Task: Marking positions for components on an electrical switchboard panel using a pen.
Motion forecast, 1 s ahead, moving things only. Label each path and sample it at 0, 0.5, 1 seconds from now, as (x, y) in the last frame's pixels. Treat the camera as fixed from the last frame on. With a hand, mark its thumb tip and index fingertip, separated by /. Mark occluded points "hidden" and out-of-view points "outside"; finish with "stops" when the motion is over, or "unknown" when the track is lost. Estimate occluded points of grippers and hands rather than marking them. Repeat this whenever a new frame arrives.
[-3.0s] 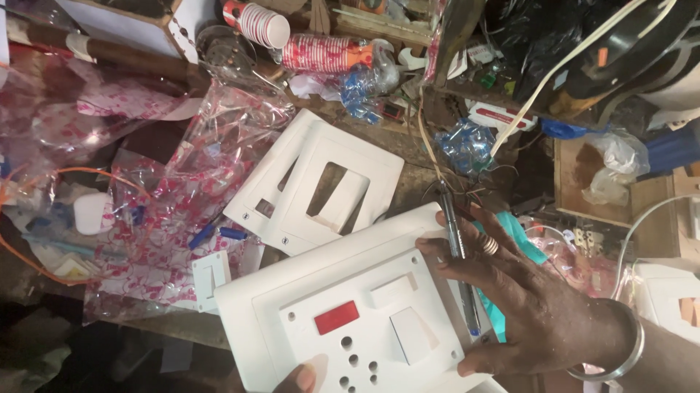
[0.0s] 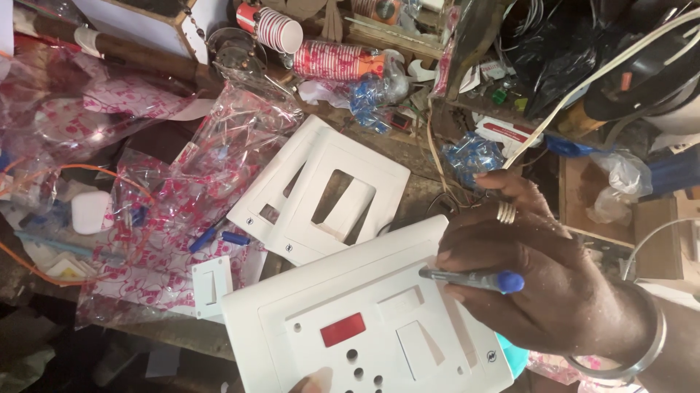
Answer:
pen with blue end: (472, 279) (471, 283) (495, 372)
right hand: (452, 287)/(459, 256) (448, 288)/(457, 252) (536, 381)/(535, 358)

